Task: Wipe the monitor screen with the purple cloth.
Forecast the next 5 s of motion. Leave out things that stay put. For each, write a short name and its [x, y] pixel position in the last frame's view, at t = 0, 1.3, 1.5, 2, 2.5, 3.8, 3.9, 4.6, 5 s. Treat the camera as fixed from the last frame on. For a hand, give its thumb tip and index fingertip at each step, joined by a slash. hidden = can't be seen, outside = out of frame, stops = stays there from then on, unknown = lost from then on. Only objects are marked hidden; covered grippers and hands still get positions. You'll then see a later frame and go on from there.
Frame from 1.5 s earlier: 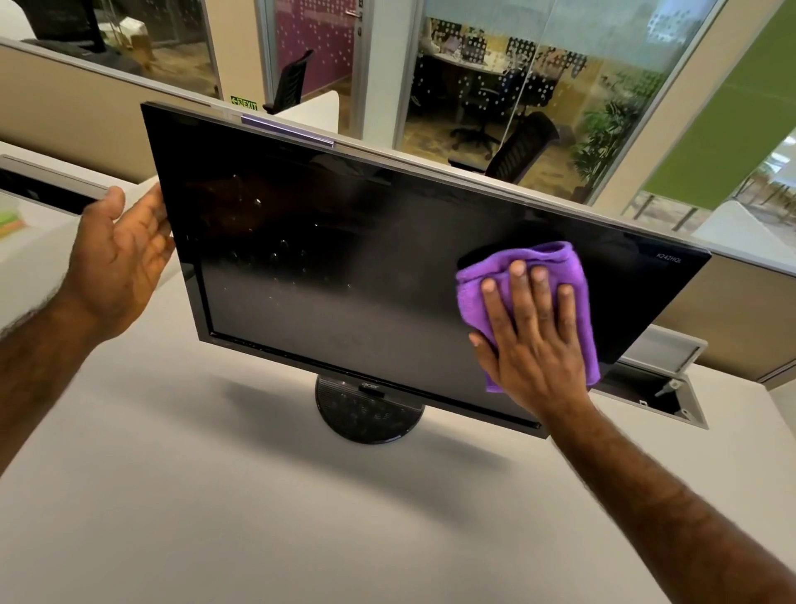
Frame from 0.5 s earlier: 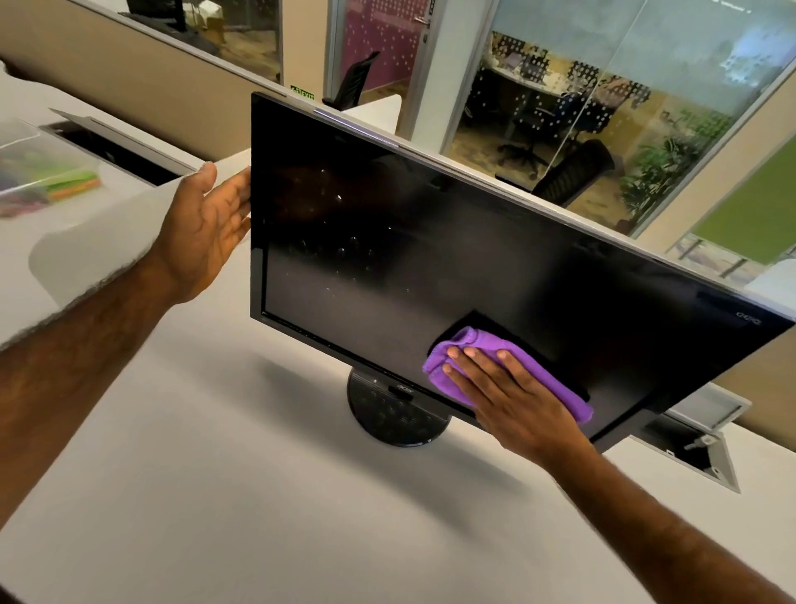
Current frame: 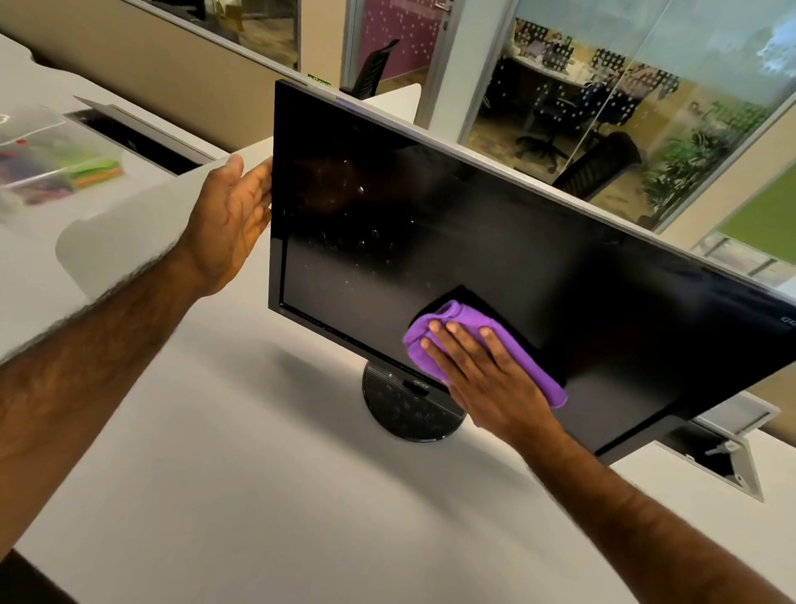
purple cloth: [480, 351] [482, 313] [457, 338] [475, 286] [487, 257] [434, 280] [454, 303] [463, 276] [414, 265]
left hand: [238, 164]/[282, 161] [239, 165]/[278, 158] [236, 163]/[277, 159] [236, 161]/[277, 157] [237, 158]/[278, 156] [235, 158]/[276, 160] [234, 159]/[277, 160] [220, 150]/[274, 161] [201, 140]/[270, 161]
right hand: [459, 375]/[435, 341] [466, 332]/[440, 287] [449, 357]/[406, 332] [454, 319]/[424, 268] [453, 279]/[439, 220] [420, 309]/[383, 264] [440, 326]/[398, 283] [432, 293]/[408, 241] [397, 292]/[361, 245]

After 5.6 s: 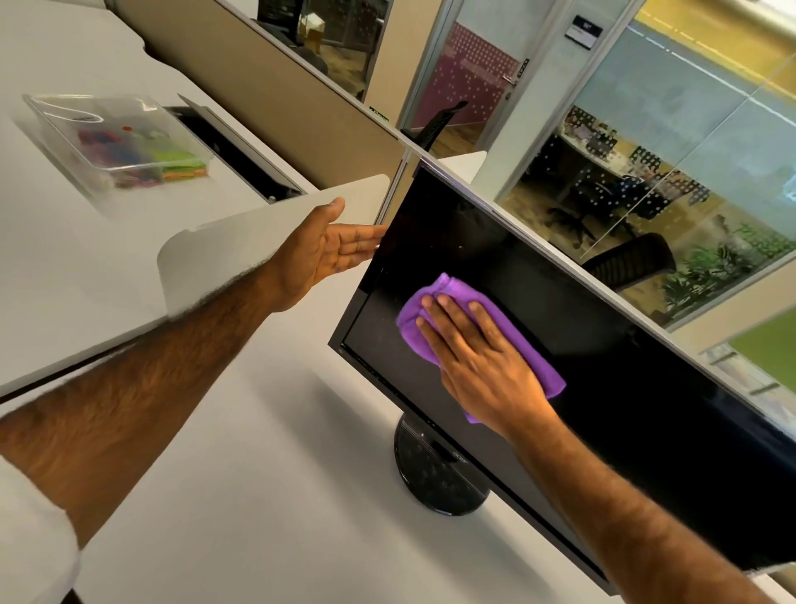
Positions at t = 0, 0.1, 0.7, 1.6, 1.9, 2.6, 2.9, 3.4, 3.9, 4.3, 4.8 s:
purple cloth: [476, 340] [502, 342] [486, 327] [451, 300] [417, 351] [396, 351] [421, 392] [416, 391] [390, 367] [441, 425] [495, 483]
left hand: [343, 203]/[388, 225] [344, 204]/[388, 223] [344, 203]/[387, 226] [344, 209]/[384, 233] [341, 212]/[374, 230] [321, 269]/[357, 288] [325, 267]/[358, 284] [326, 268]/[359, 285] stops
right hand: [458, 359]/[437, 310] [471, 360]/[453, 308] [454, 348]/[434, 296] [412, 325]/[406, 271] [397, 370]/[377, 329] [371, 364]/[359, 326] [403, 405]/[380, 371] [394, 400]/[371, 369] [370, 381]/[353, 345] [416, 443]/[398, 404] [479, 499]/[452, 455]

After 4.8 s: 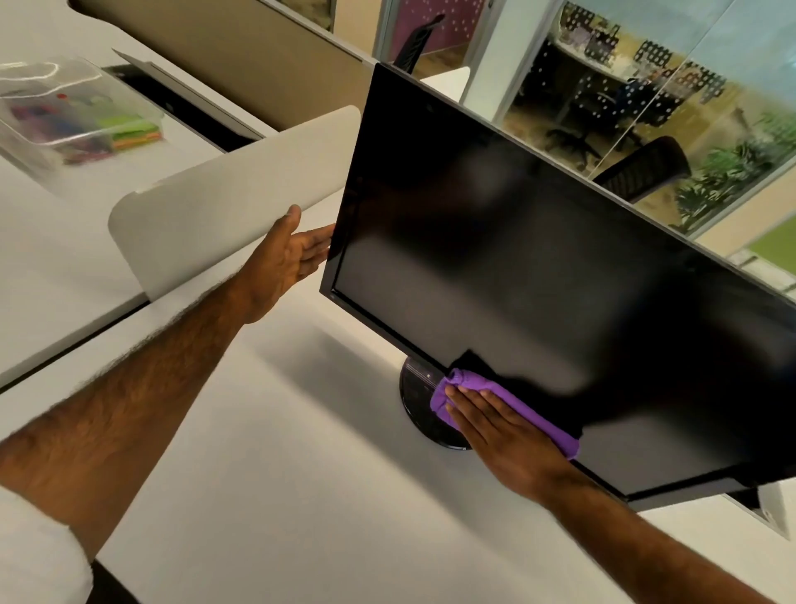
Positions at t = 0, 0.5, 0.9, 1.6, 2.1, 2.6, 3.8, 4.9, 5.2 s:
purple cloth: [504, 415] [412, 367] [479, 416] [599, 407] [630, 470] [516, 496] [430, 459] [423, 448] [458, 485]
left hand: [296, 212]/[338, 225] [296, 212]/[335, 228] [297, 213]/[336, 228] [299, 216]/[342, 232] [300, 217]/[341, 232] [300, 214]/[339, 228] [399, 165]/[403, 85] [351, 194]/[349, 156] [349, 193]/[348, 155]
right hand: [489, 432]/[457, 394] [396, 374]/[376, 330] [460, 426]/[429, 384] [547, 406]/[510, 372] [587, 469]/[551, 436] [476, 499]/[492, 437] [399, 463]/[439, 417] [404, 455]/[429, 397] [433, 472]/[471, 429]

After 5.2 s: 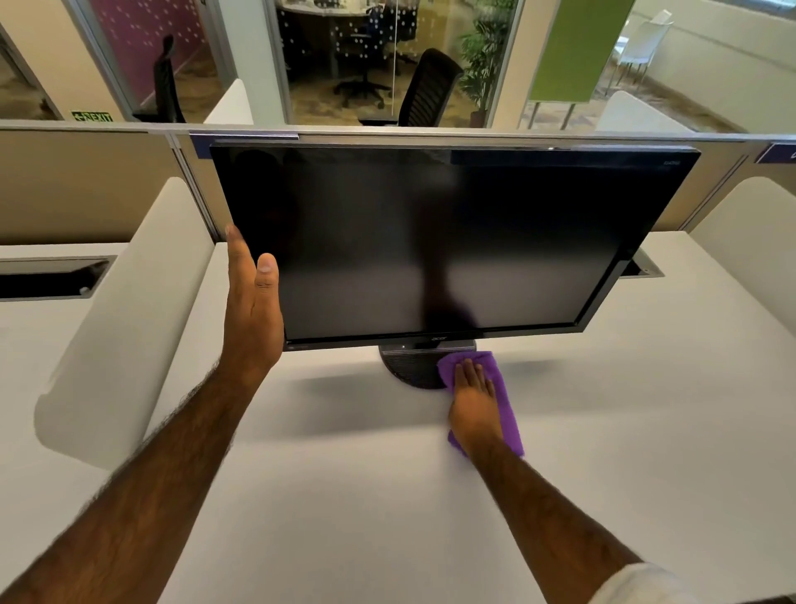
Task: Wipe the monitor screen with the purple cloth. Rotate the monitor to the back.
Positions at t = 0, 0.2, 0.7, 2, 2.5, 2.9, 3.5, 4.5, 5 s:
purple cloth: [481, 399] [461, 403] [565, 449] [636, 435] stops
black computer monitor: [442, 245] [442, 245] [442, 245] [449, 256] [451, 258] [457, 261] [464, 265] [468, 272] [478, 283]
left hand: [265, 259]/[233, 229] [263, 259]/[233, 230] [263, 261]/[234, 232] [469, 177]/[421, 120] [457, 179]/[423, 116] [457, 166]/[429, 112] [538, 165]/[501, 121] [496, 158]/[489, 115] [505, 162]/[488, 119]
right hand: [457, 407]/[459, 358] [454, 411]/[451, 364] [514, 435]/[538, 400] [616, 177]/[623, 128] [614, 191]/[628, 144] [618, 210]/[646, 158] [654, 228]/[691, 167] [608, 314]/[681, 250] [677, 293]/[652, 240]

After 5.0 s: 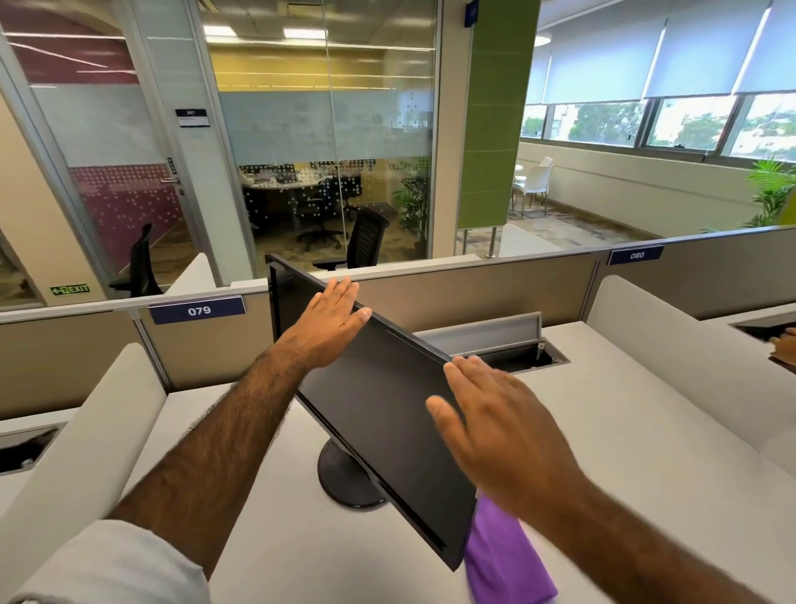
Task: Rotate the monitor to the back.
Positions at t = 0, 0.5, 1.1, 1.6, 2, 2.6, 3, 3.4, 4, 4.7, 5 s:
black computer monitor: [373, 399] [402, 408] [403, 402] [390, 404] [377, 410] [371, 405] [358, 395] [359, 392] [356, 385] [348, 384] [350, 378]
left hand: [364, 310]/[355, 282] [457, 346]/[385, 310] [456, 365]/[390, 315] [423, 388]/[374, 322] [400, 393]/[363, 328] [437, 384]/[369, 339] [346, 411]/[325, 349] [387, 394]/[311, 345] [377, 393]/[291, 355] [330, 393]/[268, 360] [344, 385]/[264, 369]
right hand: [436, 393]/[443, 356] [422, 307]/[377, 279] [399, 316]/[342, 297] [394, 318]/[339, 296] [388, 319]/[337, 296] [385, 309]/[337, 284] [388, 314]/[347, 283] [389, 300]/[359, 270] [374, 286]/[360, 267] [377, 293]/[366, 267] [389, 279]/[378, 260]

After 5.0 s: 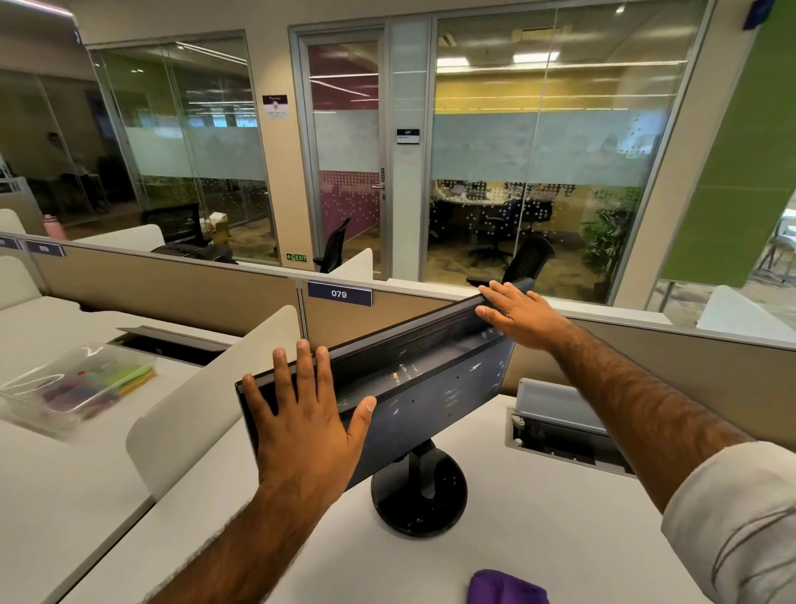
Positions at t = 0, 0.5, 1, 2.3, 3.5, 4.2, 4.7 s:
black computer monitor: [398, 392] [396, 391] [395, 390] [398, 385] [384, 383] [381, 383] [377, 382]
left hand: [368, 394]/[318, 353] [369, 391]/[316, 339] [352, 385]/[312, 332] [313, 354]/[306, 310] [298, 343]/[297, 309] [294, 334]/[294, 299] [294, 329]/[300, 298]
right hand: [481, 310]/[481, 287] [484, 307]/[489, 284] [486, 313]/[496, 286] [510, 328]/[535, 299] [509, 344]/[544, 311] [508, 348]/[551, 319] [503, 358]/[553, 328]

